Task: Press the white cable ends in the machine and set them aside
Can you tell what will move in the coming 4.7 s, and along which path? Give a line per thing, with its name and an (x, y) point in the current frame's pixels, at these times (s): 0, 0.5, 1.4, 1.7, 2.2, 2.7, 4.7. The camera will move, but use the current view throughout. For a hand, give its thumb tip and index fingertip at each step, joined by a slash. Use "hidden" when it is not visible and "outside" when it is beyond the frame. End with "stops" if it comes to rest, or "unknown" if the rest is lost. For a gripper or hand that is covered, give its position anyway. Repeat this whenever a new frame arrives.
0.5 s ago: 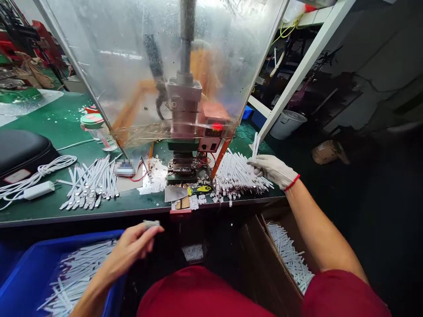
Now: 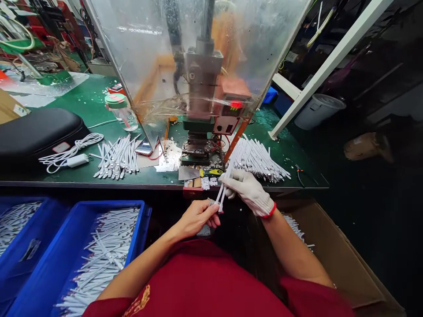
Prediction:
bunch of short white cables: (224, 187) (214, 174) (200, 173) (200, 175) (200, 178) (201, 178) hidden
left hand: (220, 204)/(222, 214) (213, 202)/(214, 206) (206, 191)/(208, 203) (206, 191)/(209, 203) (205, 187)/(211, 202) (204, 187)/(211, 202) (169, 196)/(171, 196)
right hand: (222, 179)/(222, 184) (210, 176)/(211, 182) (197, 167)/(197, 173) (198, 166)/(197, 171) (197, 156)/(196, 159) (197, 156)/(197, 159) unknown

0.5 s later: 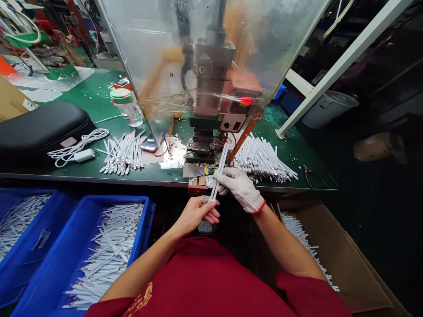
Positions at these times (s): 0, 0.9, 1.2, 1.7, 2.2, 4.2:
bunch of short white cables: (219, 173) (205, 171) (205, 173) (205, 176) (205, 176) hidden
left hand: (219, 201)/(219, 205) (212, 190)/(213, 202) (211, 190)/(214, 202) (210, 186)/(215, 200) (209, 185)/(215, 200) (174, 193)/(175, 193)
right hand: (215, 174)/(216, 181) (202, 165)/(201, 170) (203, 164)/(202, 169) (202, 153)/(201, 157) (202, 154)/(201, 157) unknown

